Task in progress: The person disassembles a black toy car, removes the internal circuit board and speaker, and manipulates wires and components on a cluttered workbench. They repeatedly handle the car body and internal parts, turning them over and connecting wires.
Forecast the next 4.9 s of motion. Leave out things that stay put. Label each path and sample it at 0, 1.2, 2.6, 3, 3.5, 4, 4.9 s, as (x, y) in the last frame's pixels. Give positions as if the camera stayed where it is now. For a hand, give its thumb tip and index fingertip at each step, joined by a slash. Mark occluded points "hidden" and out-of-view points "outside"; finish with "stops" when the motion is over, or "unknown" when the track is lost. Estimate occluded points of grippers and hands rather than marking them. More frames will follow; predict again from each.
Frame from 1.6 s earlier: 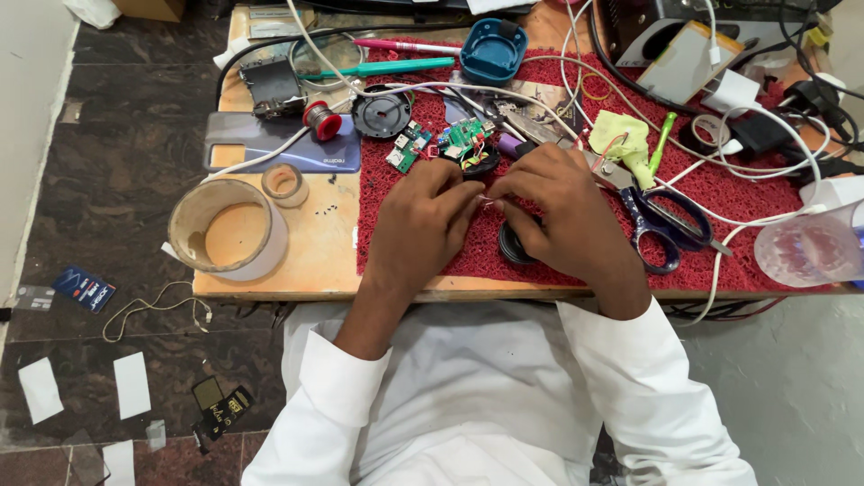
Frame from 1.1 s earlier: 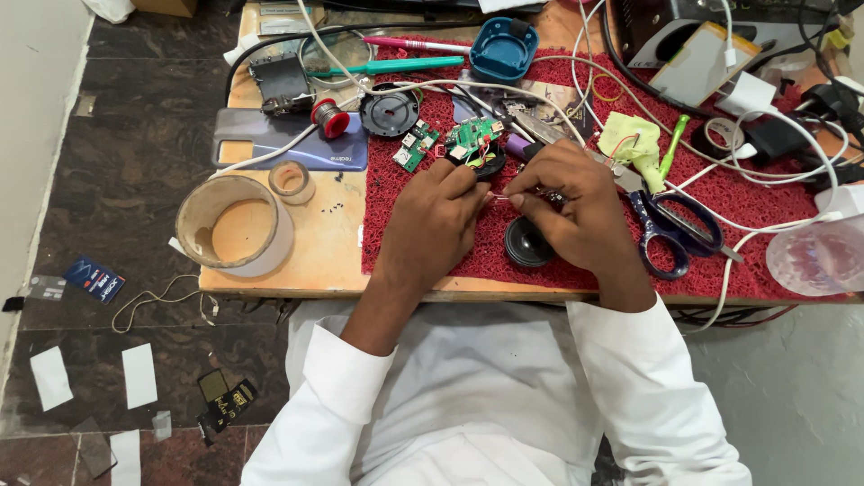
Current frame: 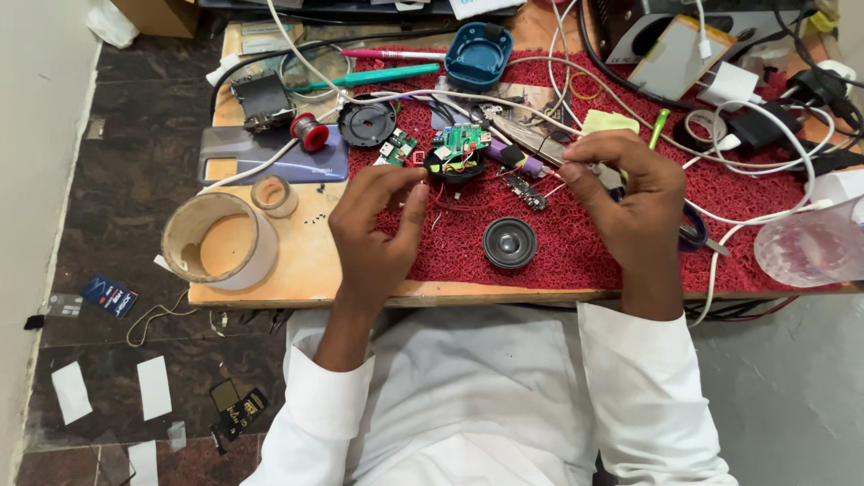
round black housing with wired green circuit board: (458, 153) (424, 186) (386, 208) (399, 227) (415, 229) (417, 232) (428, 238)
blue cylindrical mini speaker: hidden outside (567, 144) stops
short white cable with thin stripped wires: (558, 186) (577, 189) stops
left hand: (422, 189)/(418, 174) (434, 222)/(382, 165) (409, 251)/(329, 171) (407, 276)/(360, 195) (416, 283)/(386, 193) (416, 293)/(376, 201) (370, 233)/(394, 210)
right hand: (565, 170)/(573, 161) outside (545, 189)/(566, 126) (433, 267)/(423, 193) (444, 267)/(441, 197) (441, 265)/(455, 205) (436, 269)/(463, 215)

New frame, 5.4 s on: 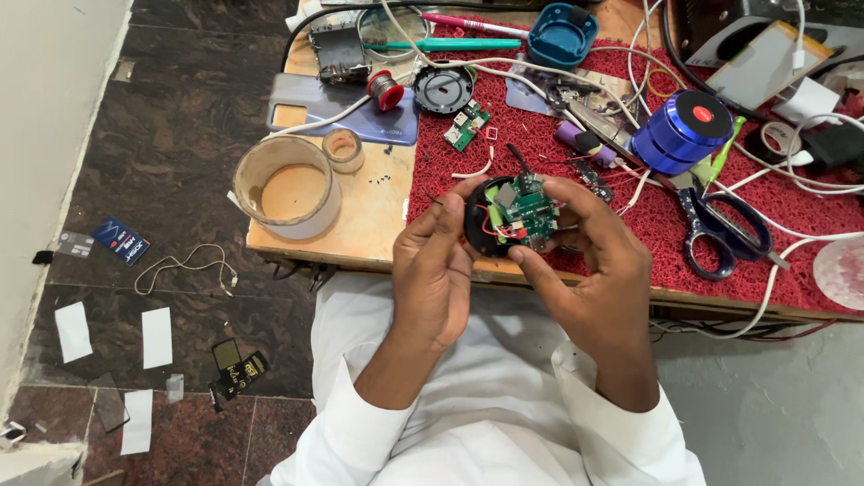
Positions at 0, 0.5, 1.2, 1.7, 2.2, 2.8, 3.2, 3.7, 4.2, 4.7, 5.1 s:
round black housing with wired green circuit board: (510, 216) (532, 232) (529, 203) (536, 201) (535, 202) (526, 201) (527, 211) (536, 221) (540, 231) (530, 227) (531, 237)
left hand: (455, 205)/(477, 185) (530, 288)/(527, 187) (531, 239)/(508, 162) (510, 233)/(502, 163) (493, 227)/(503, 165) (511, 238)/(505, 164) (516, 250)/(511, 167) (525, 266)/(515, 178) (530, 274)/(525, 187) (507, 262)/(516, 176) (493, 266)/(519, 190)
right hand: (516, 253)/(549, 183) (540, 265)/(578, 188) (551, 248)/(577, 176) (566, 227)/(594, 165) (569, 219)/(596, 168) (555, 227)/(564, 180) (544, 253)/(561, 185) (553, 266)/(569, 192) (558, 273)/(567, 201) (547, 271)/(560, 199) (545, 277)/(568, 211)

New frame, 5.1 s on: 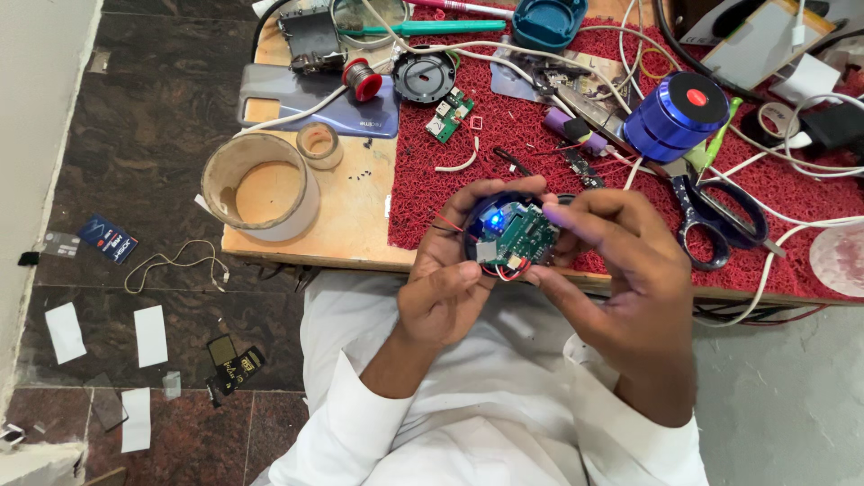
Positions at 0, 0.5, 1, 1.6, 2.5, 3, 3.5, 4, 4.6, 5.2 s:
round black housing with wired green circuit board: (512, 235) (504, 241) (526, 247) (550, 278) (553, 281) (541, 262) (542, 261) (549, 267) (542, 257) (534, 251)
left hand: (471, 270)/(497, 185) (511, 261)/(506, 203) (479, 279)/(521, 189) (536, 339)/(533, 238) (540, 342)/(541, 248) (514, 311)/(522, 206) (508, 295)/(534, 206) (508, 301)/(535, 211) (495, 267)/(527, 210) (484, 240)/(519, 222)
right hand: (529, 276)/(550, 206) (532, 274)/(556, 217) (544, 274)/(572, 210) (546, 324)/(575, 235) (577, 313)/(583, 233) (577, 318)/(577, 227) (564, 321)/(575, 230) (552, 336)/(581, 235) (546, 317)/(571, 230) (563, 319)/(581, 231)

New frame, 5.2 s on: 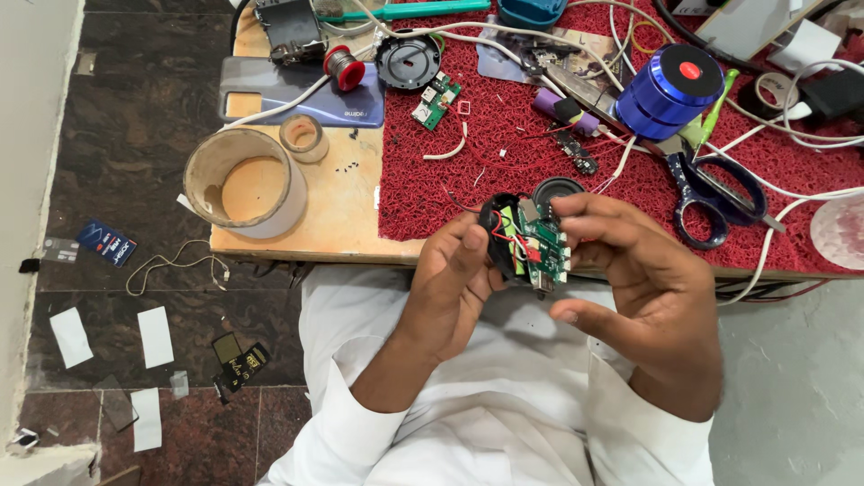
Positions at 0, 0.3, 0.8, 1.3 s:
round black housing with wired green circuit board: (525, 243) (525, 244) (548, 246) (536, 247)
left hand: (473, 233)/(511, 213) (466, 228)/(508, 222) (494, 237)/(521, 221) (486, 222)/(537, 222)
right hand: (555, 312)/(572, 221) (567, 298)/(601, 196) (592, 257)/(622, 173) (572, 257)/(586, 255)

